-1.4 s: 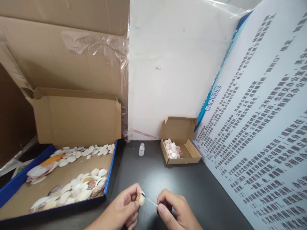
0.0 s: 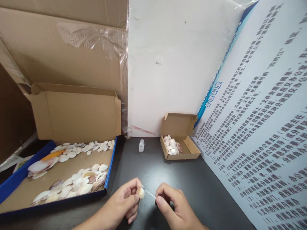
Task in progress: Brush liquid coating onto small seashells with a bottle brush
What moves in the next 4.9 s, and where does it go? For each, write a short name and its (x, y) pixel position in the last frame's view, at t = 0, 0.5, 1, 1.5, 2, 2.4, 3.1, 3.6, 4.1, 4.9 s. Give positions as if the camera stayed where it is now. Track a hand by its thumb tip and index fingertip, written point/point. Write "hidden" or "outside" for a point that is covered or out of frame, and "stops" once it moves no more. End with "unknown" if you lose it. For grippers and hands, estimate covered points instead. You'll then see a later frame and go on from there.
small cream seashell: (141, 192) (141, 192) (140, 193) (140, 193) (140, 193) (140, 193) (139, 188) (138, 184) (138, 184) (138, 187)
black-capped bottle brush: (155, 198) (155, 201) (153, 203) (155, 200) (155, 204) (156, 201) (155, 202) (154, 197) (151, 203) (153, 197)
left hand: (145, 192)/(139, 197) (144, 193)/(139, 198) (145, 194)/(139, 196) (145, 194)/(139, 196) (146, 195)/(139, 197) (145, 196)/(139, 197) (143, 191)/(139, 193) (140, 188)/(137, 188) (138, 190)/(136, 189) (140, 191)/(137, 191)
right hand: (156, 196)/(160, 206) (155, 201)/(160, 209) (155, 202)/(158, 213) (155, 200)/(158, 211) (155, 203)/(158, 213) (157, 199)/(159, 211) (155, 201)/(158, 211) (151, 205)/(155, 211) (151, 208)/(155, 213) (152, 203)/(155, 210)

